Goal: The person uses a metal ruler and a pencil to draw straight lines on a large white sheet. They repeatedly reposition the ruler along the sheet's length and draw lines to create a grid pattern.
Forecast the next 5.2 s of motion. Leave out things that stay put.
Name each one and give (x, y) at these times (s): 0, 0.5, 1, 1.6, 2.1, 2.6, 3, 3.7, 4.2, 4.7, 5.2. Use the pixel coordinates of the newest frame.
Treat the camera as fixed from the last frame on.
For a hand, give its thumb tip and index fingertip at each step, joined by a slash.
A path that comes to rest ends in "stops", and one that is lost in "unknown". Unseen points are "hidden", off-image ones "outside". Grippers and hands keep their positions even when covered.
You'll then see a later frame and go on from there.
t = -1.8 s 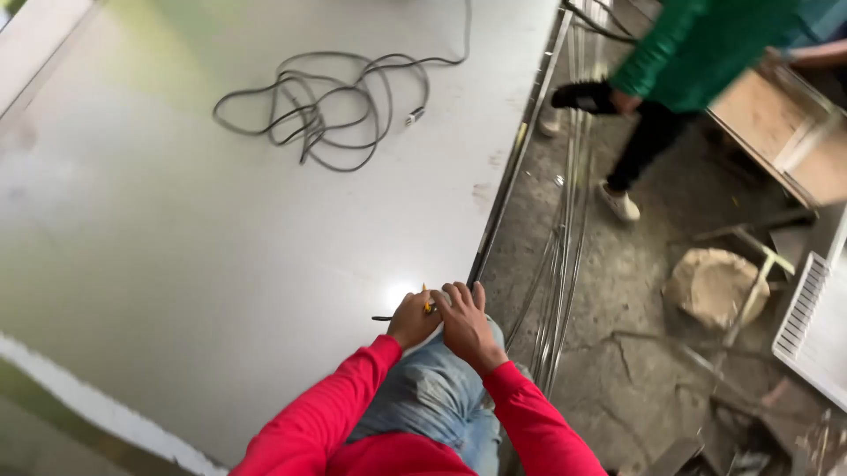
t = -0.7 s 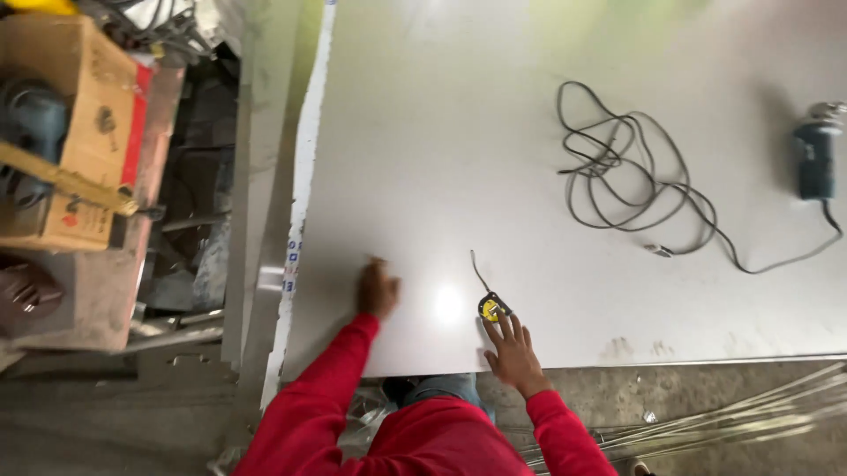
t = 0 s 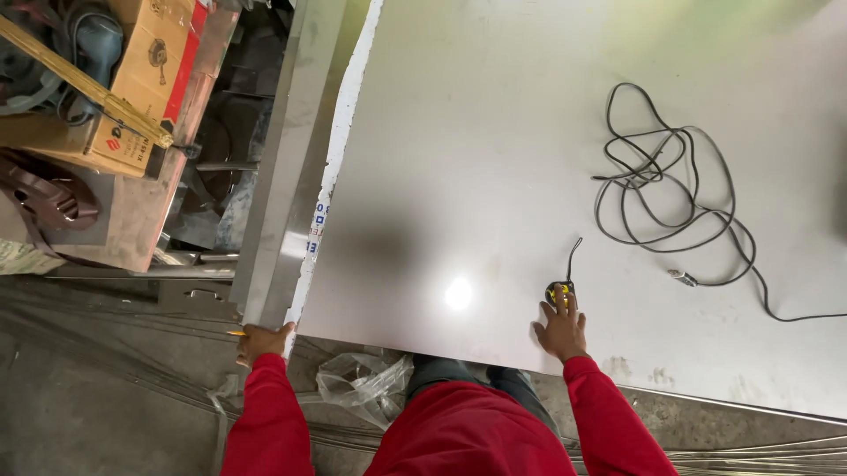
long metal ruler: (315, 159) (430, 210) (539, 200) (602, 170) (723, 296) (688, 260) (638, 193) (515, 157) (531, 196) (515, 210) (497, 223)
yellow pencil: (238, 333) (378, 329) (543, 292) (569, 229) (564, 209) (499, 222) (447, 269) (449, 199) (425, 370) (439, 374) (438, 367)
left hand: (294, 321)/(254, 330) (397, 345)/(391, 346) (557, 319)/(555, 317) (588, 231)/(582, 214) (574, 230)/(581, 200) (516, 236)/(504, 220) (468, 264)/(451, 271) (472, 194)/(452, 194) (453, 349)/(416, 358) (451, 354)/(441, 363) (452, 359)/(443, 363)
right hand: (533, 324)/(542, 304) (525, 302)/(526, 284) (526, 276)/(520, 284) (672, 242)/(687, 251) outside (833, 259)/outside (702, 110)/(728, 85) (528, 309)/(519, 270) (505, 315)/(483, 278) stops

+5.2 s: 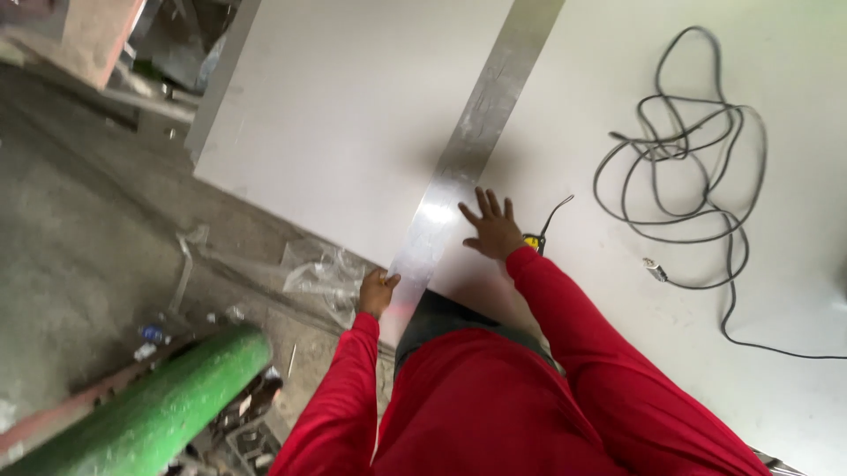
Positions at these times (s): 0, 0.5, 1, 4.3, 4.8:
long metal ruler: (474, 139) (465, 149) (465, 147) (511, 40) (514, 41)
right hand: (460, 243)/(460, 205) (456, 245)/(456, 205) (458, 246)/(455, 206) outside outside

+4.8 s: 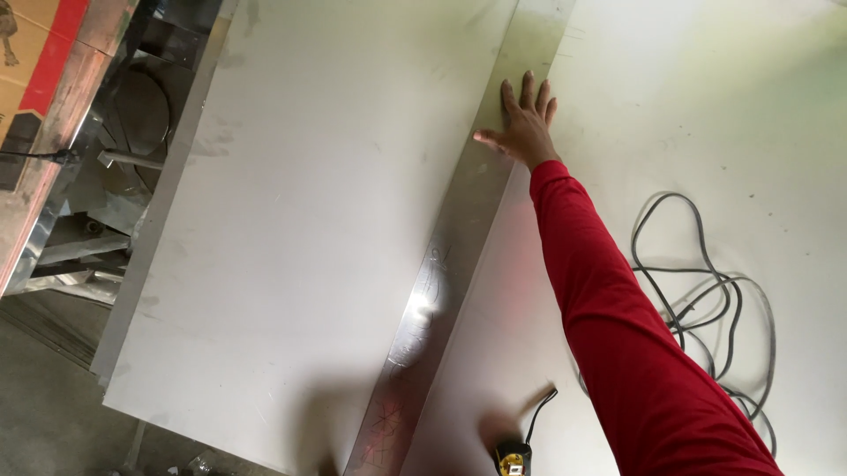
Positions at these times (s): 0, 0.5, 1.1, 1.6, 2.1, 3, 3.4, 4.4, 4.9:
long metal ruler: (468, 212) (472, 213) (478, 207) (489, 199) (491, 202) (474, 228) (470, 219) (461, 247) (448, 292)
yellow pencil: hidden hidden hidden (507, 32) (523, 9) (471, 147) (430, 252) (441, 300) (428, 244)
right hand: (472, 135)/(505, 80) (479, 154)/(504, 78) (484, 161)/(510, 80) (482, 164)/(509, 85) (481, 167)/(509, 87) (484, 162)/(508, 81) (483, 161)/(508, 80) (446, 308)/(446, 267) (418, 334)/(445, 269)

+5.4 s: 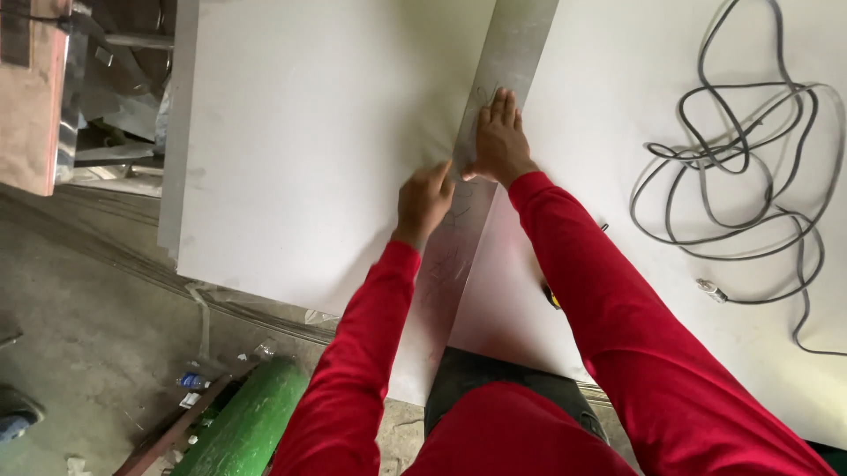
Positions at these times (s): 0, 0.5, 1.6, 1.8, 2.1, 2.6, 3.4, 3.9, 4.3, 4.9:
long metal ruler: (487, 145) (480, 157) (483, 159) (480, 160) (475, 169) (475, 167) (483, 162) (504, 162) stops
yellow pencil: (446, 169) (439, 273) (432, 225) (424, 256) (399, 331) (384, 349) (381, 364) (466, 290) (458, 283) (460, 285)
left hand: (446, 178)/(449, 166) (437, 291)/(443, 270) (431, 237)/(436, 231) (426, 262)/(428, 260) (400, 350)/(403, 336) (390, 347)/(389, 340) (394, 367)/(395, 371) (483, 311)/(475, 292) (474, 309)/(469, 281) (472, 314)/(470, 283)
right hand: (462, 183)/(486, 110) (463, 185)/(486, 102) (432, 314)/(445, 240) (432, 311)/(445, 240) (432, 311)/(444, 242) (433, 303)/(443, 242) (464, 243)/(466, 244) (479, 272)/(480, 239) (485, 290)/(480, 247) (473, 281)/(478, 244)

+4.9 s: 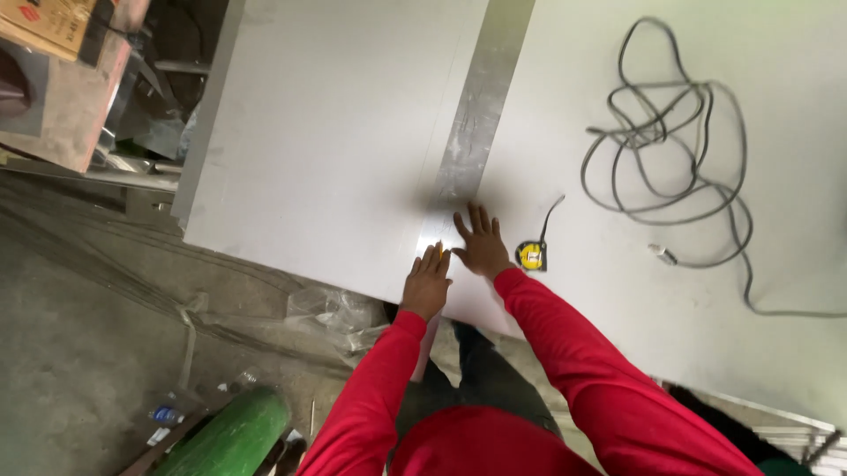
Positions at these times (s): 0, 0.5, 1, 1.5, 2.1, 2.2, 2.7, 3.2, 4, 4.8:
long metal ruler: (474, 132) (462, 179) (445, 199) (444, 187) (455, 159) (456, 154) (452, 159) (450, 160) (446, 179) (446, 182)
yellow pencil: (439, 249) (423, 267) (395, 299) (392, 293) (390, 301) stops
left hand: (451, 275)/(449, 246) (424, 298)/(431, 269) (399, 315)/(401, 284) (392, 318)/(401, 286) (402, 300)/(398, 310) (402, 297)/(401, 303) stops
right hand: (452, 244)/(456, 211) (438, 272)/(452, 239) (419, 291)/(438, 255) (409, 294)/(436, 254) (406, 277)/(443, 236) stops

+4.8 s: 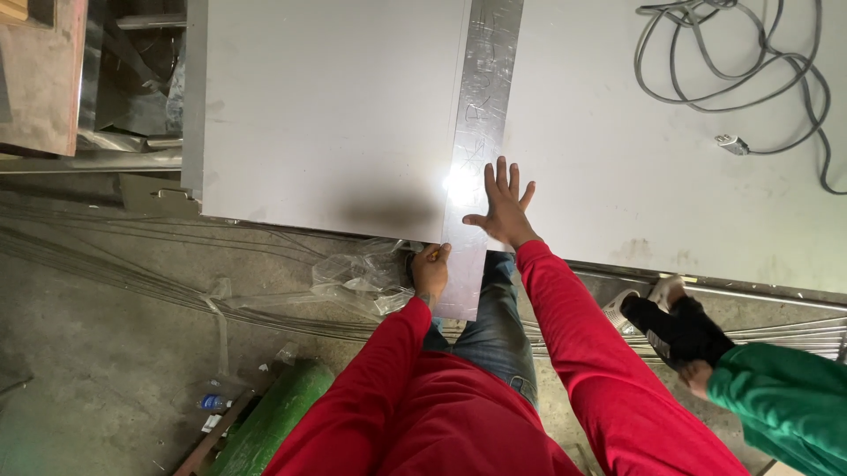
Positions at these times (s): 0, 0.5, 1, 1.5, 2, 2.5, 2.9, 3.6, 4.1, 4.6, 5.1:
long metal ruler: (482, 106) (481, 102) (483, 88) (494, 48) (495, 18) outside outside outside outside outside outside
yellow pencil: (435, 253) (436, 252) (456, 204) (483, 140) (486, 128) (488, 129) (487, 130) (487, 132) (476, 16) outside hidden
left hand: (448, 245)/(449, 250) (447, 244)/(449, 251) (443, 253)/(440, 262) (495, 155)/(493, 129) (499, 136)/(490, 112) (505, 140)/(492, 108) (504, 140)/(493, 110) (504, 141)/(494, 117) (487, 23)/(483, 1) outside outside
right hand: (459, 217)/(487, 164) (458, 216)/(487, 163) (458, 216)/(486, 163) (467, 220)/(487, 165) (500, 167)/(506, 146) outside outside outside outside stops

